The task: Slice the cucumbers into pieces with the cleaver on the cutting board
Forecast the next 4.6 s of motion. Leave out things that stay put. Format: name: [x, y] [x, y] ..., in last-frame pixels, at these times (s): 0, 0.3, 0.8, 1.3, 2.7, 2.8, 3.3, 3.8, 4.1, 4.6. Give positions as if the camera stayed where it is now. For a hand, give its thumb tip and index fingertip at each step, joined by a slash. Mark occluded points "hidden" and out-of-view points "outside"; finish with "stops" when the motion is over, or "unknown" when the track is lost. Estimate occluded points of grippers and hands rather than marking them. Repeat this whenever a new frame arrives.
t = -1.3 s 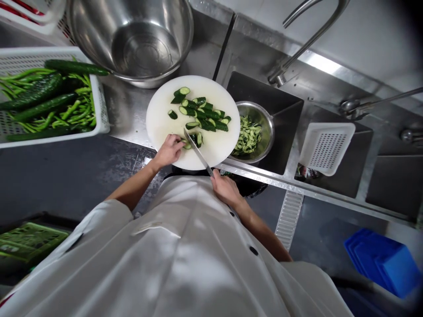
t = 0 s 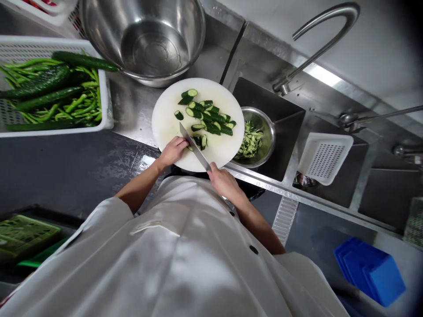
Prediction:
steel cleaver: [197, 151] [198, 152] [193, 148] [198, 159] [195, 154] [198, 155] [217, 148] [194, 160] [201, 151] [197, 151]
cucumber chunk: [179, 115] [179, 115] [179, 115] [179, 120] [183, 143] [185, 143] [185, 140] hidden hidden hidden
cucumber chunk: hidden hidden hidden hidden hidden hidden hidden [167, 121] [181, 136] [184, 141]
left hand: [185, 146]/[189, 147] [185, 146]/[188, 148] [185, 147]/[188, 150] [180, 119]/[182, 119] [181, 140]/[182, 144] [181, 140]/[183, 144] [188, 128]/[189, 124] [170, 118]/[167, 114] [180, 138]/[181, 134] [181, 140]/[186, 141]
right hand: [209, 174]/[210, 171] [209, 173]/[210, 171] [206, 169]/[206, 166] [213, 178]/[213, 176] [208, 177]/[209, 174] [207, 176]/[209, 173] [228, 178]/[226, 175] [211, 179]/[210, 177] [211, 174]/[212, 169] [209, 180]/[210, 176]

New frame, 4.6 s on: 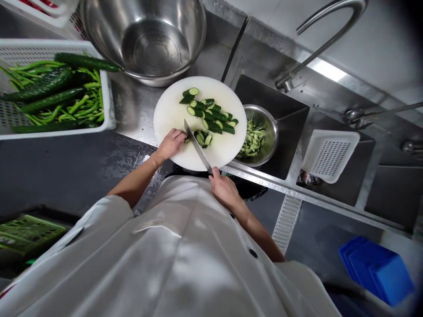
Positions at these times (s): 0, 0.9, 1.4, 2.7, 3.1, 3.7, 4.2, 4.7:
steel cleaver: [200, 150] [198, 150] [197, 147] [200, 149] [197, 147] [194, 147] [195, 148] [191, 139]
right hand: [212, 179]/[213, 175] [210, 175]/[211, 170] [209, 173]/[210, 168] [212, 174]/[213, 170] [210, 177]/[211, 173] [207, 176]/[209, 171] [205, 174]/[207, 170] [201, 166]/[203, 162]

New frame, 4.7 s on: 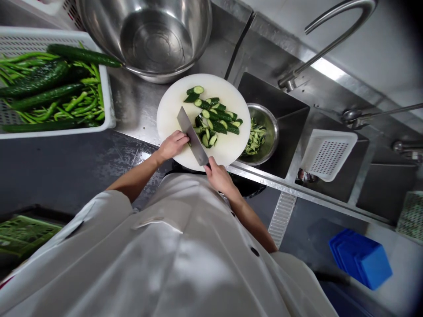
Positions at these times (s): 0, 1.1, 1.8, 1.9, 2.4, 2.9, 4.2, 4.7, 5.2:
steel cleaver: [194, 140] [203, 145] [206, 144] [208, 145] [209, 148] [202, 149] [196, 146] [197, 145] [191, 136]
cucumber chunk: [191, 98] [187, 133] [189, 134] [189, 133] [184, 130] [190, 140] [187, 141] [187, 143] hidden
left hand: [184, 142]/[189, 144] [189, 139]/[185, 131] [180, 137]/[187, 133] [182, 138]/[190, 133] [188, 134]/[182, 128] [185, 145]/[190, 142] [184, 142]/[189, 143] stops
right hand: [205, 168]/[206, 163] [216, 172]/[216, 168] [219, 176]/[220, 172] [221, 175]/[222, 171] [222, 177]/[221, 173] [216, 175]/[216, 171] [212, 174]/[213, 169] [213, 174]/[214, 169] [206, 165]/[207, 159]

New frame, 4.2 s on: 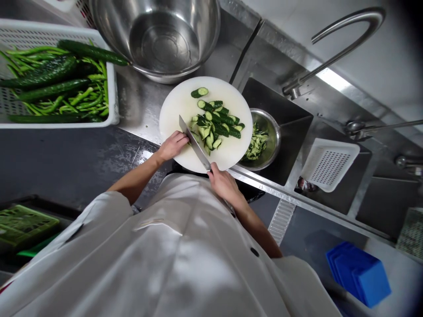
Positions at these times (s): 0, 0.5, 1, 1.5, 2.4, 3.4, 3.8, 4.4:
steel cleaver: [197, 147] [198, 146] [193, 137] [193, 156] [207, 151] [202, 147] [197, 144] [196, 142]
cucumber chunk: [200, 92] [200, 92] [200, 92] [204, 90] [188, 138] stops
left hand: [185, 142]/[190, 143] [185, 142]/[190, 142] [184, 142]/[188, 143] [201, 94]/[204, 90] [190, 141]/[190, 138] [186, 140]/[191, 141] stops
right hand: [211, 176]/[212, 171] [212, 176]/[214, 171] [206, 166]/[207, 160] [209, 177]/[207, 174] [217, 177]/[217, 173] [211, 175]/[213, 171] [210, 175]/[212, 170] [208, 173]/[210, 167]

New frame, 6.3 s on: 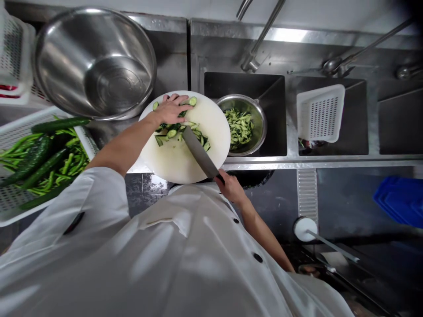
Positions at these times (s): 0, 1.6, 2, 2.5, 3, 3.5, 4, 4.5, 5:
steel cleaver: [202, 155] [200, 164] [201, 152] [199, 157] [197, 160] [197, 162] [197, 165] [196, 163] [198, 172]
cucumber chunk: hidden [190, 94] [169, 143] [176, 155] [181, 155] [180, 155] [180, 155] [179, 157] [181, 151]
left hand: [189, 120]/[190, 109] [192, 97]/[194, 93] [173, 145]/[170, 143] [175, 158]/[177, 154] [176, 154]/[181, 155] [176, 155]/[180, 156] [175, 155]/[179, 157] [174, 155]/[179, 157] [164, 119]/[162, 117]
right hand: [216, 179]/[214, 174] [217, 183]/[215, 181] [216, 172]/[214, 169] [220, 178]/[218, 173] [217, 183]/[216, 178] [217, 183]/[216, 178] [217, 185]/[216, 179] [217, 183]/[215, 178] [222, 191]/[220, 188]

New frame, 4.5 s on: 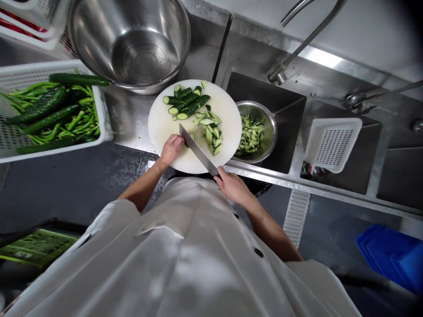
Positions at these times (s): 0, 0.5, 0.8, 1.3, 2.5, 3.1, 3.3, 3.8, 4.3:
steel cleaver: [200, 153] [200, 163] [205, 148] [207, 149] [198, 151] [197, 150] [196, 148] [202, 150] [198, 163]
cucumber chunk: hidden hidden [199, 87] [188, 124] [187, 142] [187, 144] [187, 145] [187, 143] [189, 140]
left hand: [181, 141]/[185, 144] [182, 102]/[180, 99] [206, 94]/[201, 89] [190, 125]/[188, 121] [185, 144]/[188, 146] [186, 144]/[187, 147] [186, 144]/[187, 147] [184, 144]/[187, 146] [191, 118]/[186, 113]
right hand: [216, 178]/[215, 173] [219, 187]/[218, 184] [214, 173]/[212, 170] [218, 174]/[217, 170] [213, 177]/[214, 173] [210, 176]/[211, 171] [210, 173]/[210, 167] [216, 177]/[216, 171] [218, 183]/[216, 180]

